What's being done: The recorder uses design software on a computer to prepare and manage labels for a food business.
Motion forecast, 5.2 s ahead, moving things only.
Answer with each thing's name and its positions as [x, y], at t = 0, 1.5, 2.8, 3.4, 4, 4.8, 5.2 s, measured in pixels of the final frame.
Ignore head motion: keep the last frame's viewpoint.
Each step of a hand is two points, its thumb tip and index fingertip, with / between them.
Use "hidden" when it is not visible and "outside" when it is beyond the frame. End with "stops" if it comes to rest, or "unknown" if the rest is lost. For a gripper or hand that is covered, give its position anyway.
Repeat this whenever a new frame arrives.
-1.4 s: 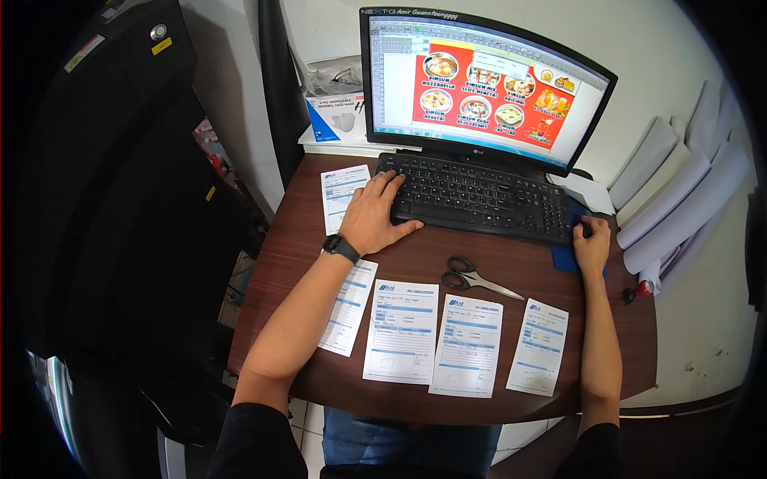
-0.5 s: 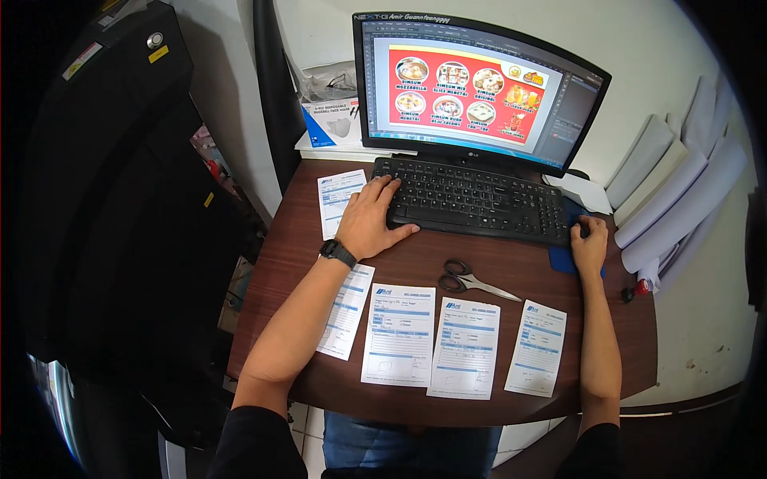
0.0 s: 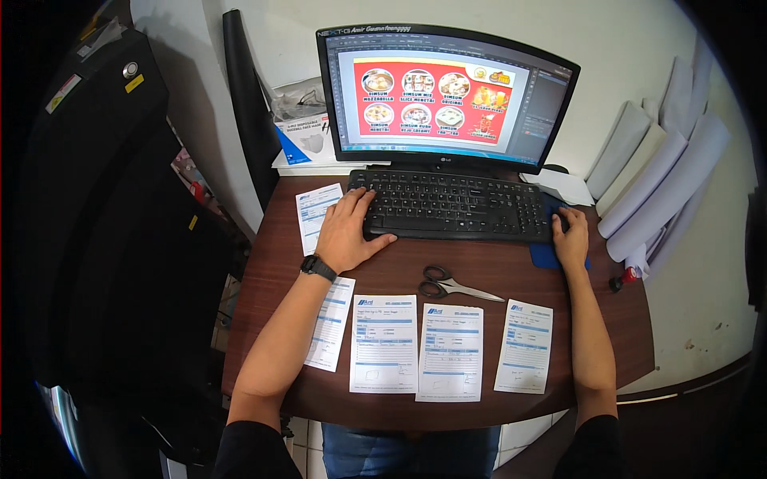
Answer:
left hand: [389, 237]/[371, 190] [392, 236]/[374, 191] [375, 221]/[375, 210] [393, 226]/[377, 223] [383, 222]/[362, 224] stops
right hand: [557, 217]/[562, 210] [557, 218]/[561, 210] [469, 214]/[476, 194] [429, 195]/[435, 182] outside unknown

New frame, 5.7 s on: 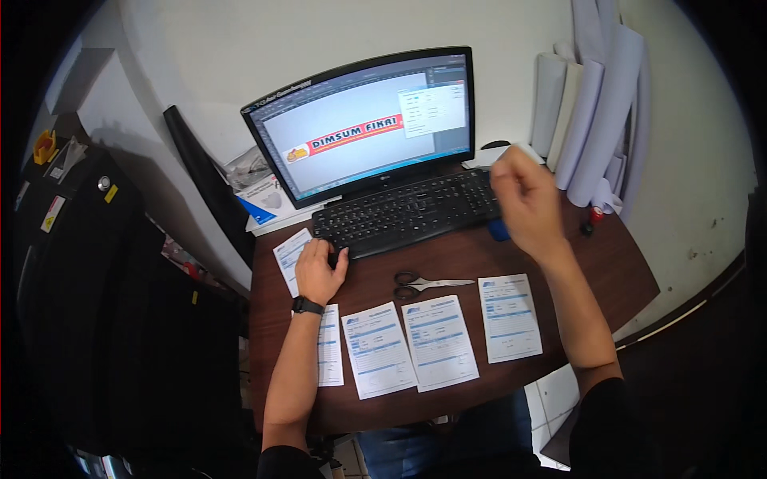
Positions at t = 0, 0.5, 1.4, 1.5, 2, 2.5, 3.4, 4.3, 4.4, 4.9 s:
left hand: [342, 251]/[329, 256] [344, 251]/[335, 247] [355, 256]/[327, 223] [357, 256]/[330, 223] stops
right hand: [491, 175]/[495, 187] [496, 208]/[498, 192] [511, 192]/[514, 174] [512, 192]/[515, 175] [512, 194]/[515, 176] [511, 194]/[513, 179] stops

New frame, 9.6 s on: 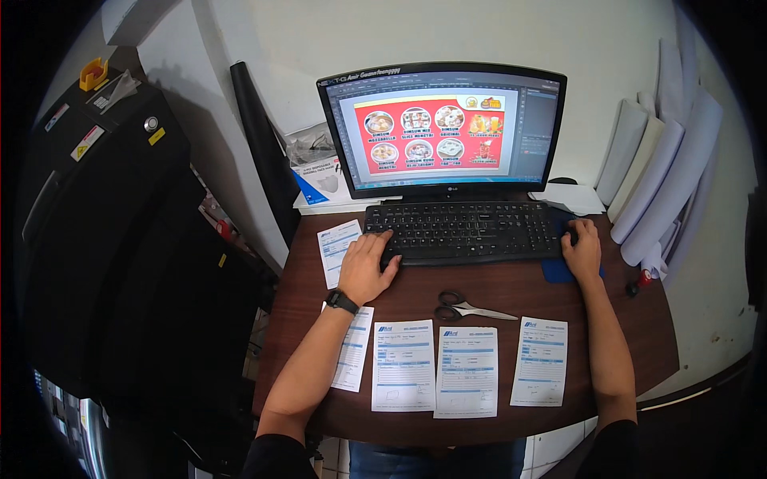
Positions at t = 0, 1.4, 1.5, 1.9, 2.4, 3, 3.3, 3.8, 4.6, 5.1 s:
left hand: [396, 257]/[389, 231] [394, 266]/[391, 255] [397, 266]/[394, 255] [404, 265]/[393, 248] [406, 264]/[393, 233] [404, 262]/[391, 233] [404, 262]/[391, 233] [403, 261]/[391, 232] [396, 257]/[382, 231] [401, 259]/[382, 228]
right hand: [568, 235]/[571, 224] [462, 245]/[462, 225] [456, 241]/[458, 220] [486, 234]/[489, 214] [540, 280]/[565, 244] [542, 266]/[561, 242] [541, 270]/[561, 244] [540, 274]/[561, 246] [569, 231]/[578, 217] [568, 237]/[576, 215]

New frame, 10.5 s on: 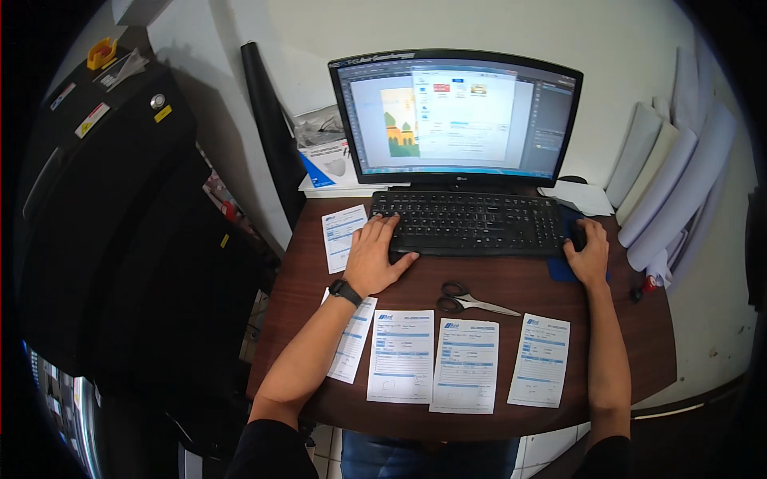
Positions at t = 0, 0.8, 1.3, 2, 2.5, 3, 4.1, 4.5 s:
left hand: [413, 256]/[396, 215] [409, 256]/[393, 215] [400, 238]/[386, 211] unknown

